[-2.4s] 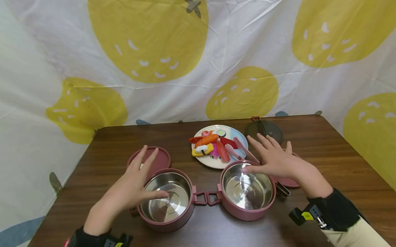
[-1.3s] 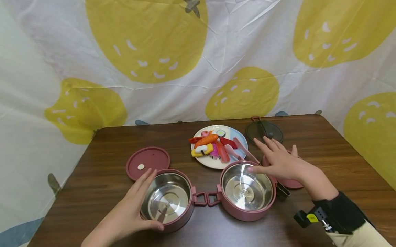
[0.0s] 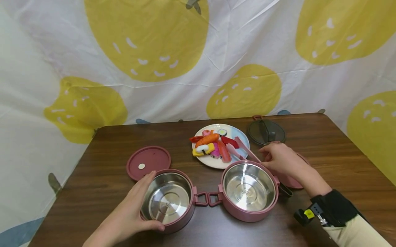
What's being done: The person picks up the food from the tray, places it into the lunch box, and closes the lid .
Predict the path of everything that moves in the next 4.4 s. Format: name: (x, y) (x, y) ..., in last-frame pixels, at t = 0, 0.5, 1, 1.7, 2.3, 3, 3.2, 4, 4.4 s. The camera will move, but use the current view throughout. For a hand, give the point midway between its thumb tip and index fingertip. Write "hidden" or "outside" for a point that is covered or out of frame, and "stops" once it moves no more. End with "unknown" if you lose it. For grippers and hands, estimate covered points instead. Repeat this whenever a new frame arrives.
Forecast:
pink-tipped tongs: (256, 160) (256, 160) (256, 160) (254, 158) (259, 149) (255, 144) (255, 144) (253, 136) (243, 137)
dark red tuna sushi: (230, 142) (230, 142) (230, 142) (230, 142) (230, 142) (230, 142) (230, 142) (230, 136) (213, 136)
right hand: (251, 156) (248, 160) (245, 158) (243, 158) (249, 151) (248, 146) (248, 146) (250, 140) (240, 139)

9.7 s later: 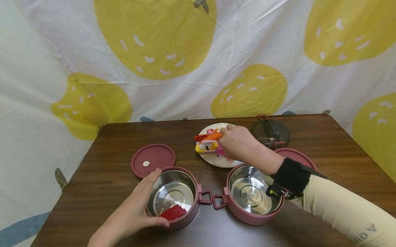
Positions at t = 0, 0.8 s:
pink-tipped tongs: (217, 145) (205, 156)
yellow egg sushi: (206, 147) (183, 159)
right hand: (223, 144) (207, 153)

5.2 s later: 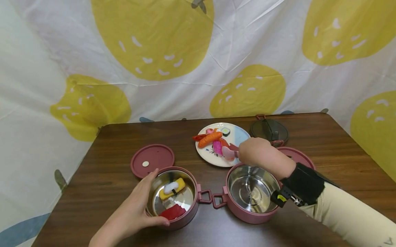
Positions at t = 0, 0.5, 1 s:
pink-tipped tongs: (238, 152) (241, 150) (240, 140)
salmon sushi: (226, 148) (229, 145) (223, 134)
right hand: (239, 156) (242, 151) (242, 146)

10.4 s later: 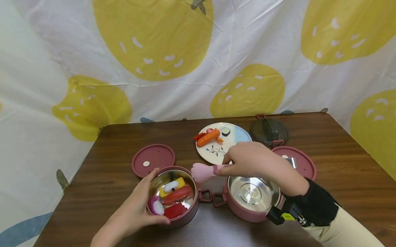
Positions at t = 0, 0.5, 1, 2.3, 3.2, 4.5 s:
pink-tipped tongs: (219, 170) (241, 163) (256, 166) (261, 167) (262, 167) (242, 128)
left hand: (166, 187) (166, 187) (167, 186) (212, 189) (230, 182) (230, 182)
right hand: (215, 169) (232, 162) (246, 164) (252, 165) (251, 165) (239, 131)

